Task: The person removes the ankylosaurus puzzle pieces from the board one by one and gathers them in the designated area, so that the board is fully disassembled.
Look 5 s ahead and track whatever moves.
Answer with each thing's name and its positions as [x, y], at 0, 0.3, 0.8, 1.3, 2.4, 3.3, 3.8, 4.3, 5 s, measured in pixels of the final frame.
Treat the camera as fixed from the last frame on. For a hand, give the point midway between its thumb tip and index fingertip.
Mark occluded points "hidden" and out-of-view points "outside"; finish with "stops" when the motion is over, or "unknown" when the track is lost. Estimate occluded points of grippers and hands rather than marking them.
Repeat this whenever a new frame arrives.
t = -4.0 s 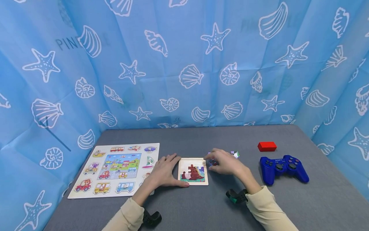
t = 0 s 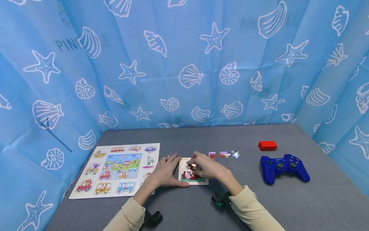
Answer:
dark red dinosaur body puzzle piece: [192, 167] [196, 167] [209, 164] [223, 164] [226, 163] hidden hidden [226, 163] [226, 163]
right hand: [193, 169] [196, 168] [211, 165] [225, 166] [226, 167] [219, 163] [204, 168] [200, 173] [201, 173]

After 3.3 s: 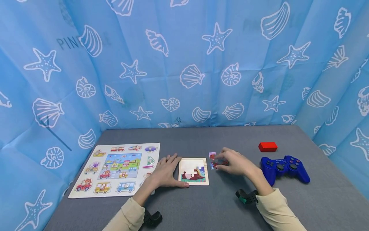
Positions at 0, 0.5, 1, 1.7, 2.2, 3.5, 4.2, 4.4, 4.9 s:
blue and purple puzzle piece: [202, 171] [202, 171] [201, 170] [201, 170] [201, 169] [216, 165] [242, 168] [240, 166] [239, 165]
right hand: [219, 164] [205, 168] [201, 173] [201, 174] [202, 172] [220, 166] [244, 169] [242, 169] [239, 166]

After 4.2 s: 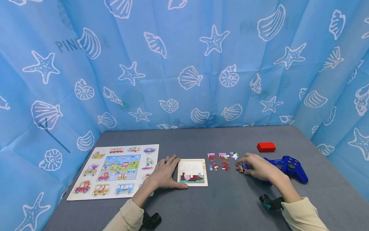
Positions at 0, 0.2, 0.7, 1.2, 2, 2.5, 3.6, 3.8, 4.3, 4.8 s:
right hand: [242, 170] [241, 169] [238, 167] [236, 166] [233, 164] [220, 164] [187, 177] [185, 178] stops

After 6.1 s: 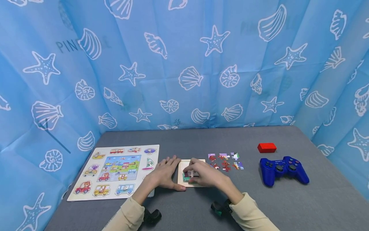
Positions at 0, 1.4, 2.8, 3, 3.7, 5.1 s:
green and red corner puzzle piece: [187, 176] [217, 178] hidden hidden hidden hidden
right hand: [190, 178] [216, 180] [200, 177] [194, 182] stops

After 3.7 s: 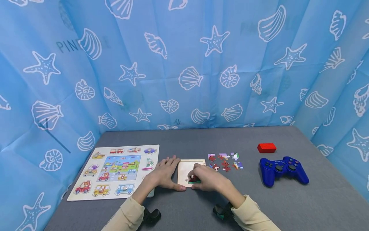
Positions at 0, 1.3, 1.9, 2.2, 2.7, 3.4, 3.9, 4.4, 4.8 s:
red and green edge puzzle piece: [193, 179] [193, 179] [192, 179] [195, 177] [212, 177] [228, 176] [228, 177] [228, 177] hidden
right hand: [194, 185] [194, 183] [194, 180] [198, 178] [213, 177] [230, 178] [230, 179] [228, 178] [222, 177]

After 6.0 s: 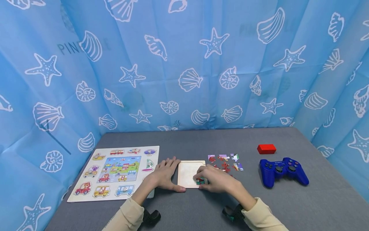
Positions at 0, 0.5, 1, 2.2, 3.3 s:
right hand: [200, 185] [201, 181] [201, 184] [208, 181] unknown

